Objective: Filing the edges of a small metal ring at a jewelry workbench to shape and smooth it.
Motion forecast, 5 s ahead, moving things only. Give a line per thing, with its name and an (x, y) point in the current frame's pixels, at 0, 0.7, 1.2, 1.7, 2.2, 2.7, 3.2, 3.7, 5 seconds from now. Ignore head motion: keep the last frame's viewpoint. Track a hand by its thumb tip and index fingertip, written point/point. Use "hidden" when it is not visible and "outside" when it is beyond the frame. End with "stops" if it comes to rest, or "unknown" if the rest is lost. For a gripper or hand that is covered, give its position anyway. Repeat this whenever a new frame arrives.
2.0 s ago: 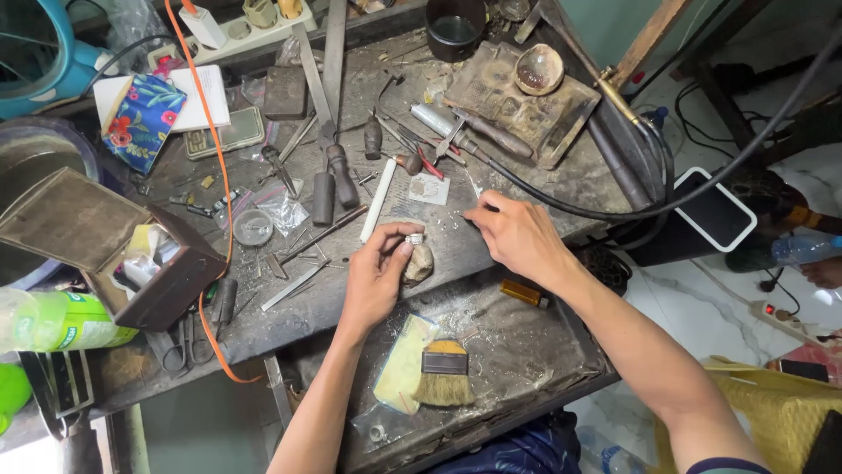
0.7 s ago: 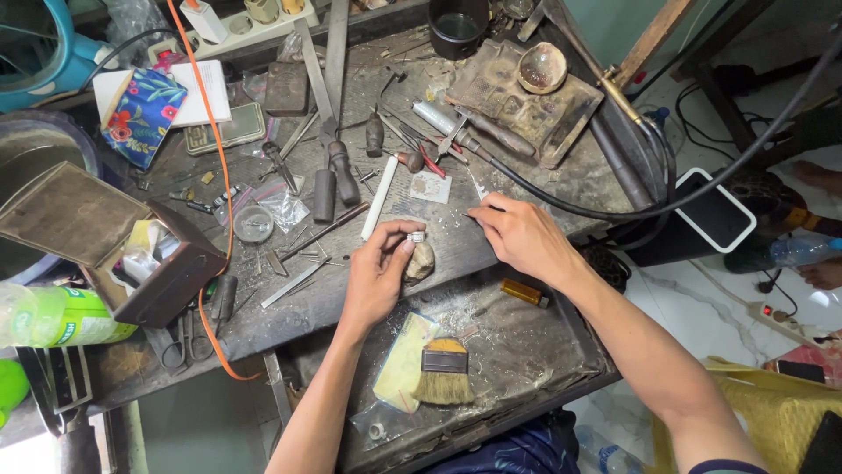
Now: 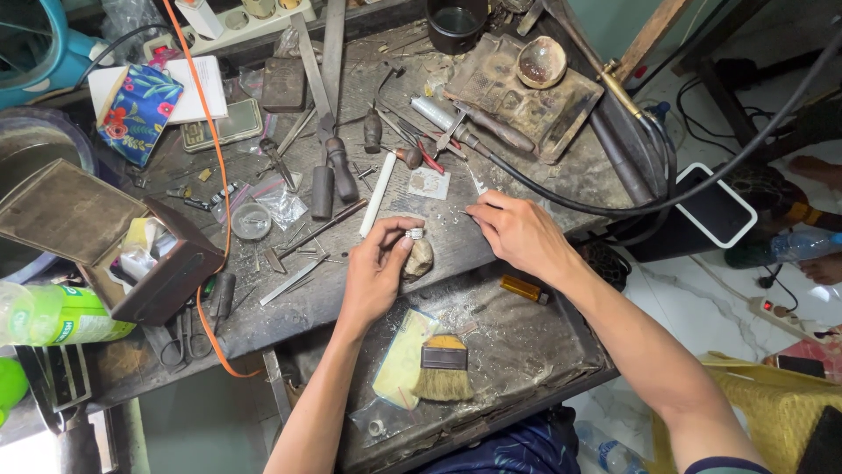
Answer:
right hand: (478, 219)/(471, 218) (477, 216)/(473, 216) (480, 218)/(473, 216) (479, 221)/(472, 219) (479, 220)/(473, 219) (478, 217)/(469, 214) (451, 240)/(437, 234) (447, 245)/(424, 237) (446, 243)/(423, 239)

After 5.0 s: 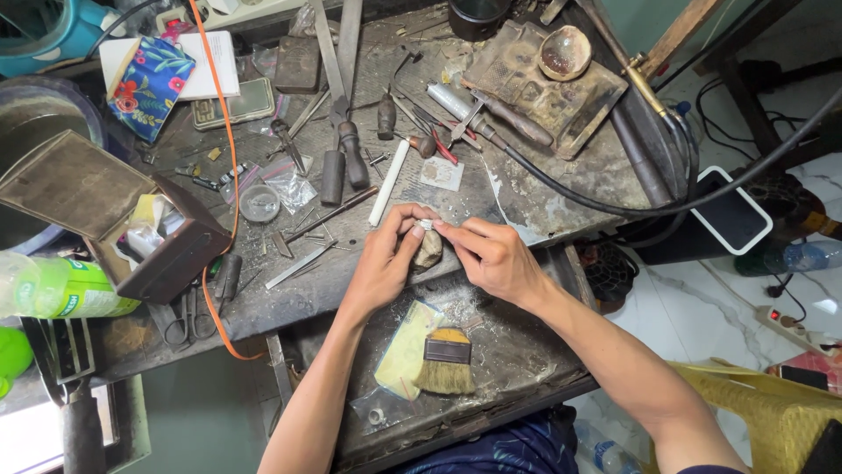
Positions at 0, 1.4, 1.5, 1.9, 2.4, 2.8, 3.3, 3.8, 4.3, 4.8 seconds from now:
small silver ring: (425, 224) (425, 225) (427, 224) (427, 225) (426, 226) (426, 225) (428, 224) (426, 226) (410, 215) (416, 217)
left hand: (419, 226)/(428, 216) (419, 226)/(430, 217) (420, 228)/(431, 218) (420, 228)/(431, 219) (426, 232)/(429, 220) (425, 234)/(431, 225) (418, 233)/(431, 220) (422, 236)/(430, 221) (410, 221)/(412, 206) (417, 224)/(420, 211)
right hand: (457, 235)/(434, 231) (453, 242)/(431, 234) (452, 236)/(435, 227) (454, 234)/(435, 227) (455, 239)/(436, 237) (462, 244)/(434, 239) (459, 233)/(439, 227) (468, 183)/(451, 178) (449, 182)/(433, 180) (454, 184)/(435, 185)

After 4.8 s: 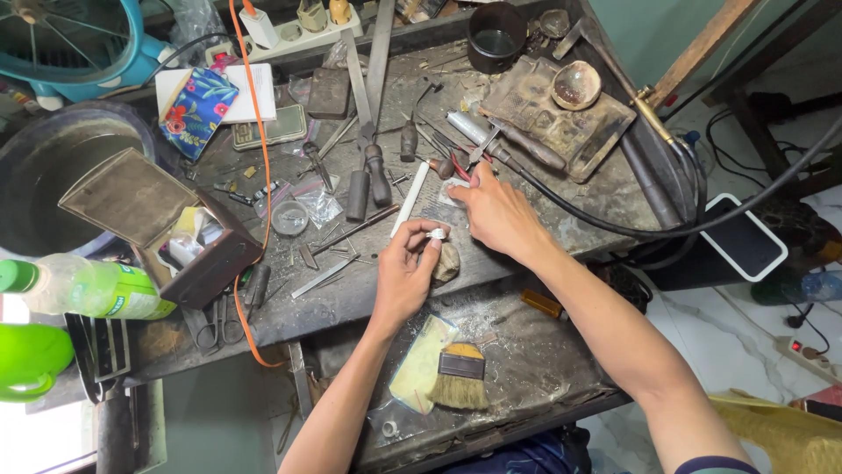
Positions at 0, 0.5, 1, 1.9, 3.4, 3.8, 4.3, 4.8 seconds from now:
right hand: (471, 204)/(453, 204) (515, 230)/(496, 219) (508, 239)/(491, 231) (506, 243)/(492, 240) (494, 228)/(488, 227) (503, 231)/(496, 229) (494, 229)/(488, 227) (501, 229)/(494, 228)

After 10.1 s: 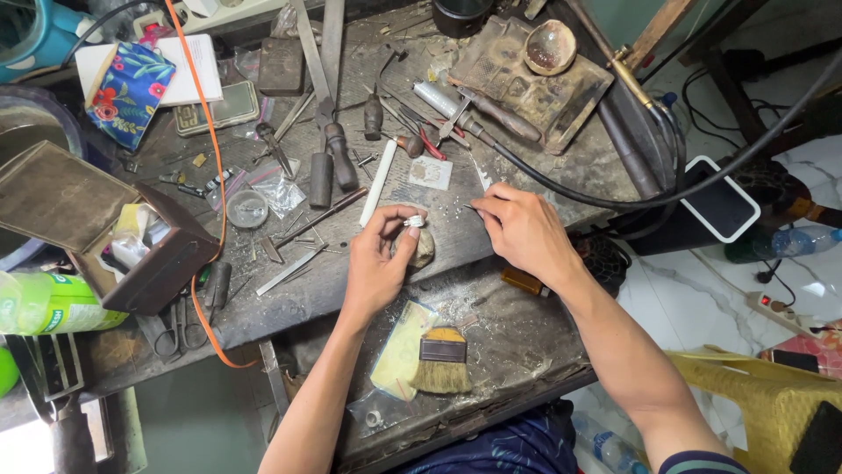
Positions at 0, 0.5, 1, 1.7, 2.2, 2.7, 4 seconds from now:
orange lighter: (524, 280) (524, 280) (524, 280) (524, 280) (524, 280) (518, 316) (516, 328)
right hand: (483, 212)/(475, 212) (476, 211)/(462, 208) (454, 233)/(439, 228) (482, 209)/(465, 201) (511, 227)/(505, 224) (523, 307)/(525, 305) (466, 231)/(463, 227)

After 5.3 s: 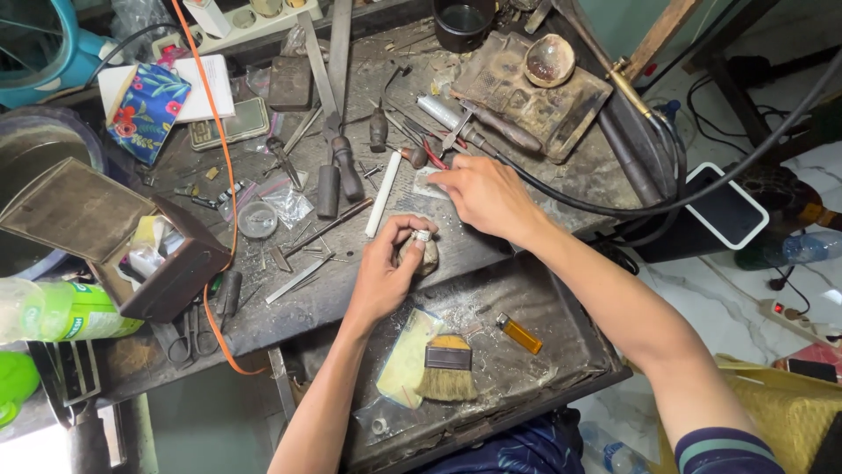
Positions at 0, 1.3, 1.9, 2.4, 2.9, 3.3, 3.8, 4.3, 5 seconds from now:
right hand: (449, 189)/(434, 187) (485, 244)/(475, 241) (481, 238)/(466, 235) (452, 246)/(431, 237) (450, 246)/(429, 239) (453, 248)/(431, 239) (453, 247)/(432, 241) stops

